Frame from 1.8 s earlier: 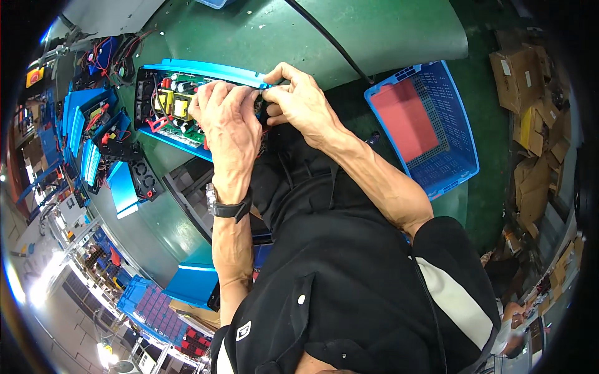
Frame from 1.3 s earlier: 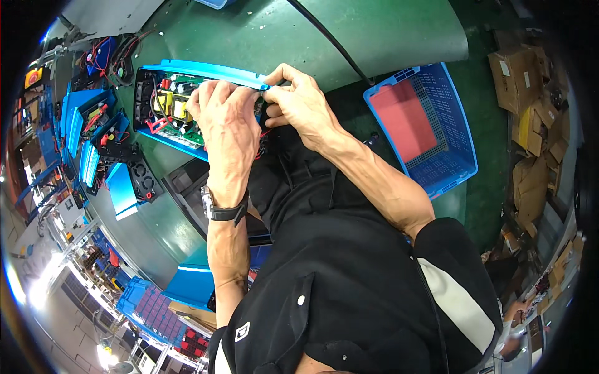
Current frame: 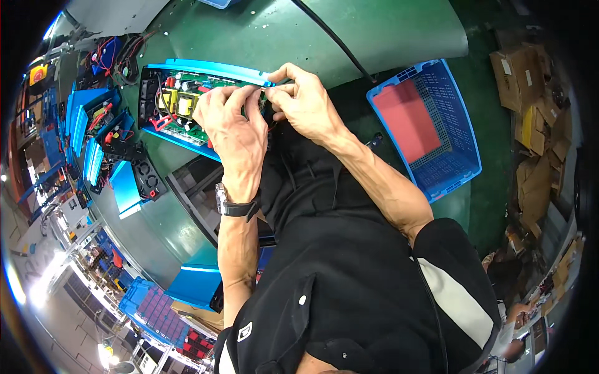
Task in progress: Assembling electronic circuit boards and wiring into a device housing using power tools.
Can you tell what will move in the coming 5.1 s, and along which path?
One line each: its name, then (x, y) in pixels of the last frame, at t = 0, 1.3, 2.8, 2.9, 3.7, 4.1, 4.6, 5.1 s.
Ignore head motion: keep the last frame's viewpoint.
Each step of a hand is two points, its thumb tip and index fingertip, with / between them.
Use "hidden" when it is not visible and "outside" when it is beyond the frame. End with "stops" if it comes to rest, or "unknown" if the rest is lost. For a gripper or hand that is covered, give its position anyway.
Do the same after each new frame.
blue inverter housing with circuit board: (202, 106) (204, 103) (202, 106) (202, 105) (201, 107) (200, 106) (204, 94) (151, 173)
black end panel with sockets and red switch: hidden (285, 126) (177, 132) (177, 132) (177, 132) (177, 132) (175, 134) (170, 137)
left hand: (255, 93)/(254, 87) (253, 150)/(238, 135) (224, 151)/(202, 143) (224, 151)/(202, 143) (247, 154)/(222, 145) (265, 142)/(258, 136) (265, 135)/(267, 129) (198, 178)/(167, 193)
right hand: (268, 91)/(267, 85) (290, 138)/(271, 123) (246, 141)/(248, 128) (245, 140)/(248, 129) (247, 138)/(253, 135) (255, 130)/(252, 113) (175, 154)/(182, 141) (233, 175)/(202, 121)

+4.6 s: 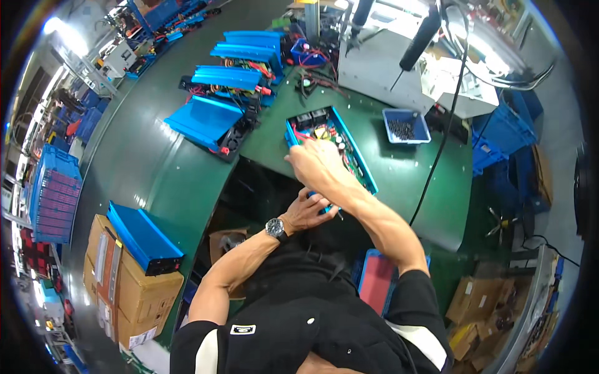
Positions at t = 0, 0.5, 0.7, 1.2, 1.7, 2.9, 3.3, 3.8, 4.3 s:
blue inverter housing with circuit board: (329, 157) (309, 153) (308, 139) (311, 113) (300, 105) (302, 108) stops
black end panel with sockets and red switch: (336, 159) (362, 164) (345, 141) (307, 78) (308, 76) (304, 88) stops
left hand: (326, 212)/(335, 210) (315, 188)/(309, 172) (305, 151)/(295, 137) (288, 122)/(283, 114) (279, 99)/(272, 95) (288, 110)/(286, 98) (289, 109)/(284, 98) stops
right hand: (291, 160)/(301, 160) (381, 208)/(381, 178) (346, 199)/(373, 161) (324, 113)/(310, 57) (322, 104)/(311, 53) (323, 114)/(301, 63) (325, 114)/(300, 62) (328, 113)/(302, 62) (329, 110)/(298, 63)

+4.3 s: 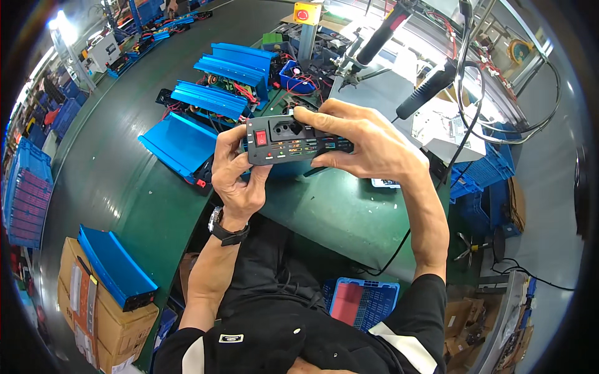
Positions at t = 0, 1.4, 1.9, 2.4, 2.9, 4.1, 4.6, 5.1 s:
blue inverter housing with circuit board: (290, 163) (303, 159) (307, 149) (310, 151) (314, 151) (312, 152) (311, 153) (310, 144)
black end panel with sockets and red switch: (295, 139) (302, 147) (303, 135) (307, 132) (309, 136) (308, 136) (309, 137) (308, 127)
black and red auto-feed power screwdriver: (381, 37) (381, 37) (394, 54) (508, 118) (501, 109) (488, 101) (482, 101) (460, 66)
left hand: (274, 157)/(269, 148) (291, 173)/(309, 151) (290, 164)/(311, 139) (278, 160)/(313, 137) (266, 165)/(313, 141) (272, 163)/(316, 144) (273, 163)/(317, 143) (269, 153)/(320, 131)
right hand: (321, 166)/(295, 109) (349, 68)/(358, 46) (365, 44)/(381, 32) (526, 73)/(537, 70) (531, 93)/(537, 51) unknown

